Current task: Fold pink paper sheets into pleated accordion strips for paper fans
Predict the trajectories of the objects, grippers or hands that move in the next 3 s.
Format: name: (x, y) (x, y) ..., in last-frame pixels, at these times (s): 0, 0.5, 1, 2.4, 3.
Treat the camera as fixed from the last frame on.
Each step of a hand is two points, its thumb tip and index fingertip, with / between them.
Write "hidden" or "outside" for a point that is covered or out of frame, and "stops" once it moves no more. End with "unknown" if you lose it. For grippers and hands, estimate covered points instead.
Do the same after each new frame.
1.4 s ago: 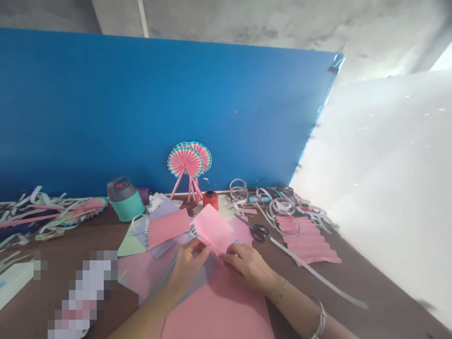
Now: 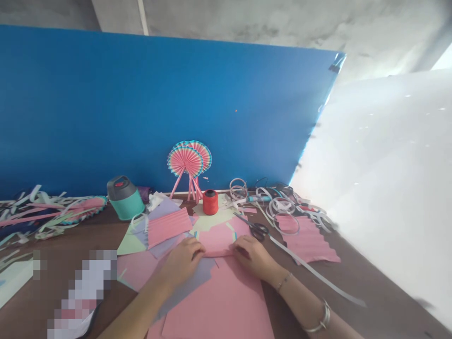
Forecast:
left hand: (201, 251)/(206, 257) (197, 249)/(201, 254) (196, 249)/(200, 254) (201, 256)/(222, 253) (183, 246)/(199, 237)

